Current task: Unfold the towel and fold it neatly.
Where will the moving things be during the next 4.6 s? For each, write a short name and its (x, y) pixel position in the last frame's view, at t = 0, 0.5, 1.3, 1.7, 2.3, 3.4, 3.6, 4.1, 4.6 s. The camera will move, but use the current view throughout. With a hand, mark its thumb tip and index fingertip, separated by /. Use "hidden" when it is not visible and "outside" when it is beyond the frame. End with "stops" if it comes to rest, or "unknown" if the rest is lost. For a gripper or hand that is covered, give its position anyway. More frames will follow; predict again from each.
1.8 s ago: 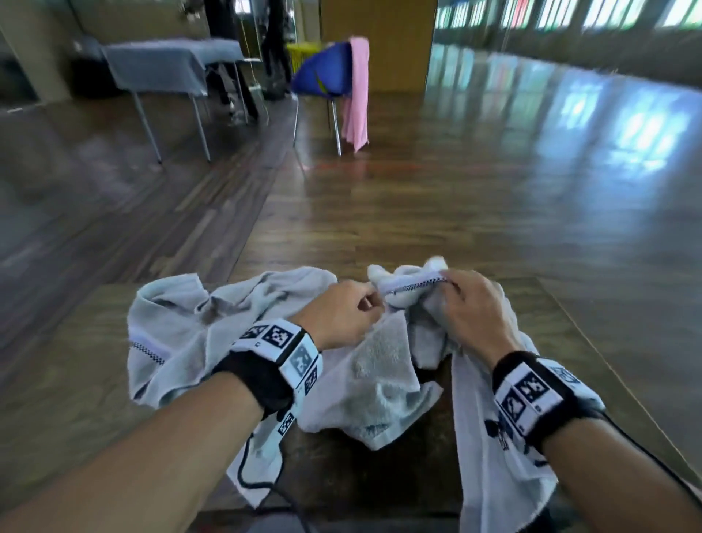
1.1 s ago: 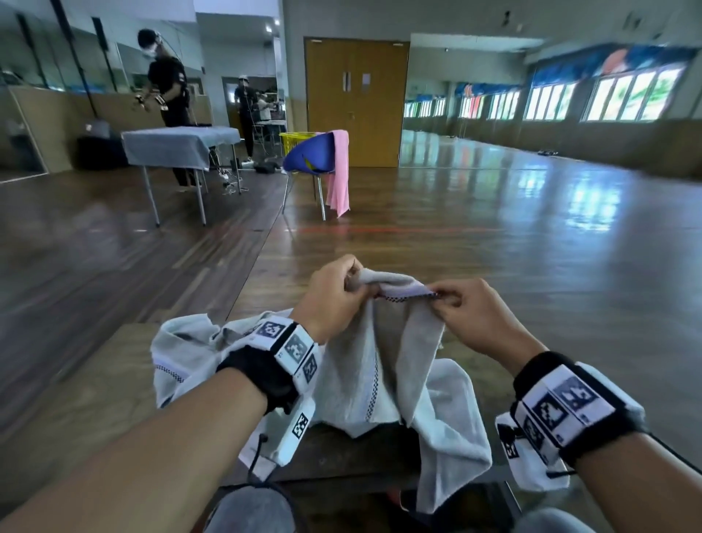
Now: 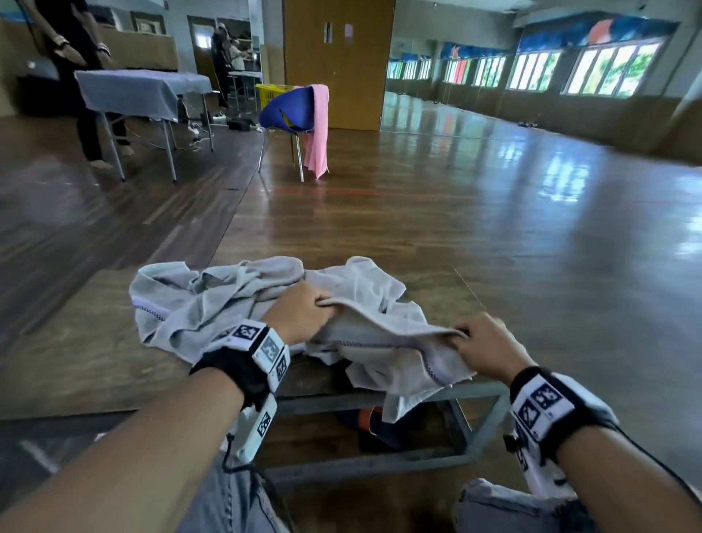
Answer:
light grey towel with checkered stripe: (395, 349) (402, 359) (390, 325) (348, 189) (345, 222) (362, 243) (367, 256) (389, 244) (404, 273)
left hand: (331, 309)/(316, 319) (389, 332)/(382, 345) (393, 303)/(386, 310) (332, 170)/(324, 183) (302, 200)/(298, 202) (321, 227)/(320, 237) (311, 250)/(315, 261) (326, 230)/(307, 244) (328, 232)/(314, 251)
right hand: (453, 342)/(445, 353) (458, 351)/(443, 352) (409, 278)/(396, 276) (381, 157)/(373, 161) (406, 197)/(398, 193) (409, 232)/(407, 236) (418, 257)/(414, 260) (455, 235)/(455, 242) (475, 243)/(477, 258)

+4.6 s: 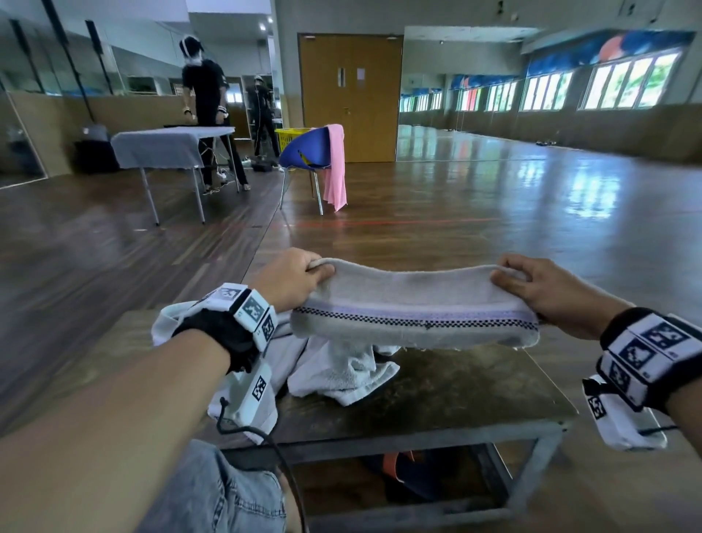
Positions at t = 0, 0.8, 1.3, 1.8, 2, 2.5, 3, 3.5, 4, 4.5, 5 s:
light grey towel with checkered stripe: (415, 306) (404, 371) (399, 380) (399, 364) (407, 367) (416, 370) (414, 371) (413, 363) (419, 366) stops
left hand: (334, 267)/(320, 287) (332, 304)/(333, 314) (344, 306)/(341, 308) (397, 309)/(402, 298) (414, 324)/(414, 315) (434, 327)/(433, 323) (427, 321)/(425, 324) (432, 308)/(428, 312) (438, 305)/(431, 308) (435, 313)/(429, 314) (433, 315)/(428, 316)
right hand: (488, 271)/(491, 287) (455, 328)/(471, 338) (435, 328)/(432, 330) (406, 316)/(406, 313) (410, 325)/(408, 316) (449, 318)/(447, 310) (431, 314)/(428, 318) (436, 319)/(431, 308) (437, 325)/(431, 314) (435, 322)/(428, 319) (432, 319)/(429, 318)

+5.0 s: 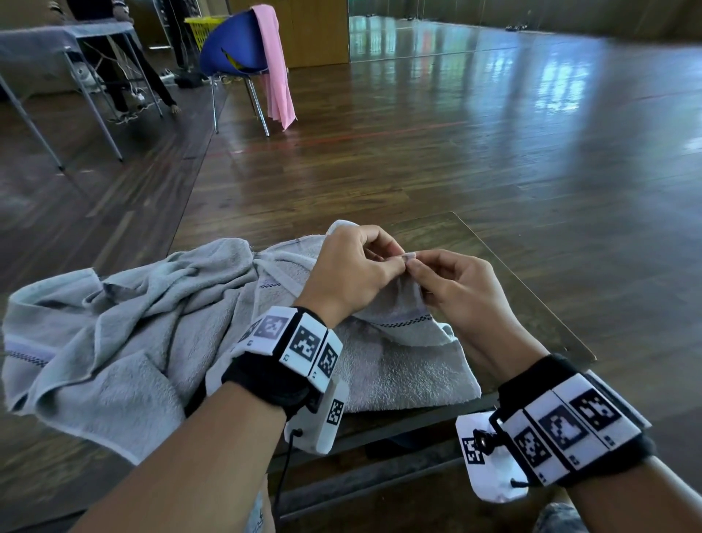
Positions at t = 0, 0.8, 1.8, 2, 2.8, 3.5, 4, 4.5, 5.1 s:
light grey towel with checkered stripe: (389, 341) (386, 345) (387, 339) (379, 337) (362, 324) (399, 168) (416, 368) (411, 341) (411, 343)
left hand: (407, 258)/(399, 262) (407, 296)/(373, 302) (381, 290)/(362, 296) (355, 294)/(333, 298) (260, 261)/(262, 257) (225, 115)/(226, 119) (316, 352)/(308, 350) (327, 296)/(316, 299) (324, 302)/(317, 306)
right hand: (406, 264)/(401, 264) (417, 262)/(411, 268) (454, 247)/(450, 253) (470, 247)/(464, 254) (496, 240)/(493, 249) (620, 98)/(607, 122) (551, 338)/(550, 353) (495, 292)/(495, 297) (479, 307)/(488, 305)

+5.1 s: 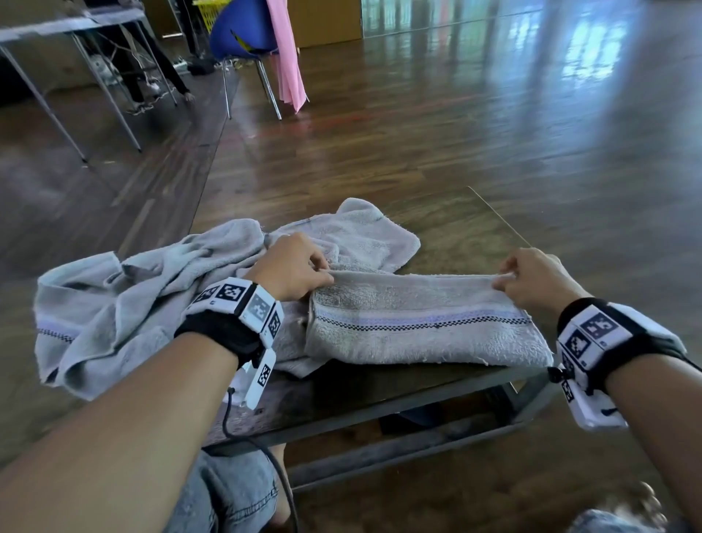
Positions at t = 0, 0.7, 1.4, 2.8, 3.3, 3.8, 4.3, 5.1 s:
light grey towel with checkered stripe: (422, 319) (468, 231) (465, 289) (457, 313) (459, 312) (459, 312) (459, 312) (458, 296)
left hand: (333, 278)/(327, 282) (360, 204)/(364, 182) (374, 296)/(355, 305) (366, 321)/(352, 314) (455, 317)/(448, 283) (443, 337)/(405, 278) (439, 332)/(394, 278) (389, 309)/(383, 308)
right hand: (494, 282)/(504, 280) (609, 194)/(611, 193) (575, 312)/(595, 337) (524, 314)/(558, 338) (466, 312)/(460, 279) (487, 310)/(501, 275) (505, 310)/(540, 280) (504, 332)/(490, 298)

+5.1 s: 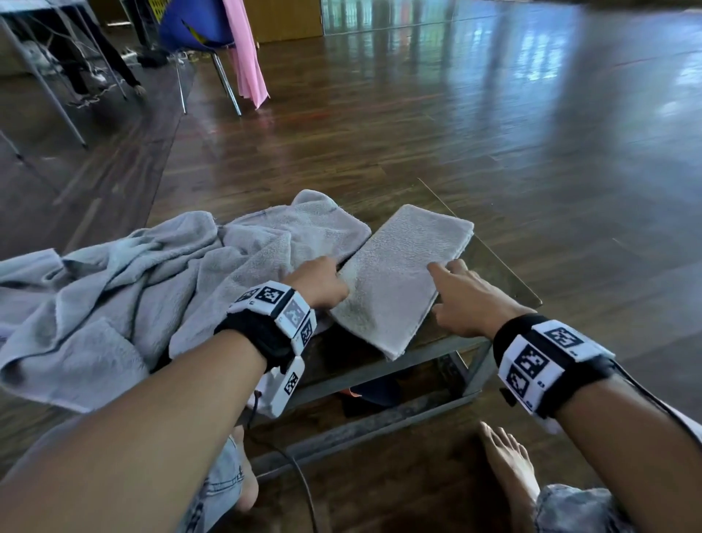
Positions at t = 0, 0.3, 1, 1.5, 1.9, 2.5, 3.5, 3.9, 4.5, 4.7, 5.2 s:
light grey towel with checkered stripe: (400, 275) (407, 276) (398, 291) (398, 317) (401, 310) (398, 311) (385, 305) (385, 305) (385, 305) (385, 305) (379, 316)
left hand: (338, 291)/(332, 289) (346, 285)/(363, 289) (366, 253)/(355, 275) (375, 298)/(355, 307) (357, 276)/(351, 298) (368, 289)/(345, 283) (398, 320)/(377, 274) (390, 296)/(372, 268) (378, 299)/(350, 268) (359, 297)/(327, 275) (376, 300)/(355, 302)
right hand: (442, 305)/(431, 276) (396, 382)/(378, 288) (428, 266)/(423, 280) (436, 283)/(443, 297) (438, 271)/(447, 290) (431, 271)/(430, 275) (382, 297)/(371, 281) (392, 291)/(397, 265) (403, 292)/(415, 263) (404, 292)/(421, 265) (393, 305)/(412, 278)

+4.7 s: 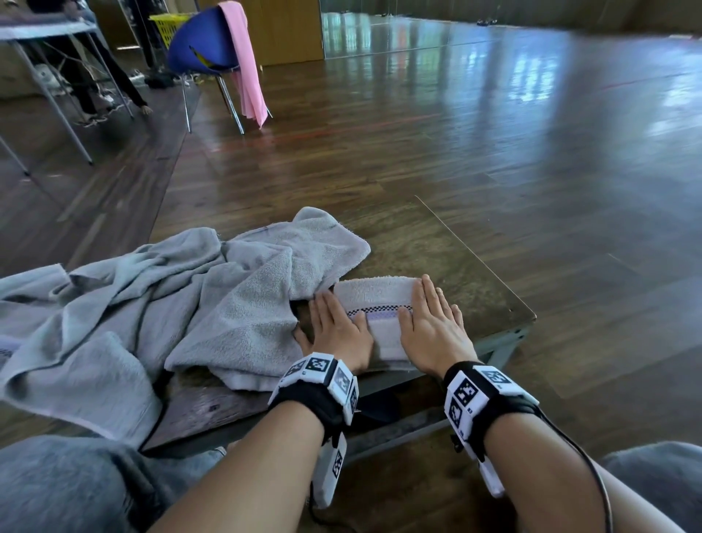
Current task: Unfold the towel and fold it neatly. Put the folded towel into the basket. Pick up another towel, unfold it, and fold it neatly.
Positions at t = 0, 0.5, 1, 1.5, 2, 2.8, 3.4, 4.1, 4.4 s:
light grey towel with checkered stripe: (384, 321) (378, 330) (187, 214) outside outside outside outside hidden hidden
light grey towel: (267, 295) (267, 295) (267, 295) (267, 295) (267, 295) (267, 295) (267, 295) (267, 295) (246, 290)
left hand: (359, 311)/(328, 290) (376, 314)/(356, 316) (157, 180)/(177, 194) outside outside outside outside (162, 224)/(167, 246) (246, 291)/(230, 298)
right hand: (403, 307)/(419, 280) (393, 319)/(410, 293) (263, 186)/(297, 182) outside outside outside outside (260, 257)/(260, 273) (314, 299)/(322, 311)

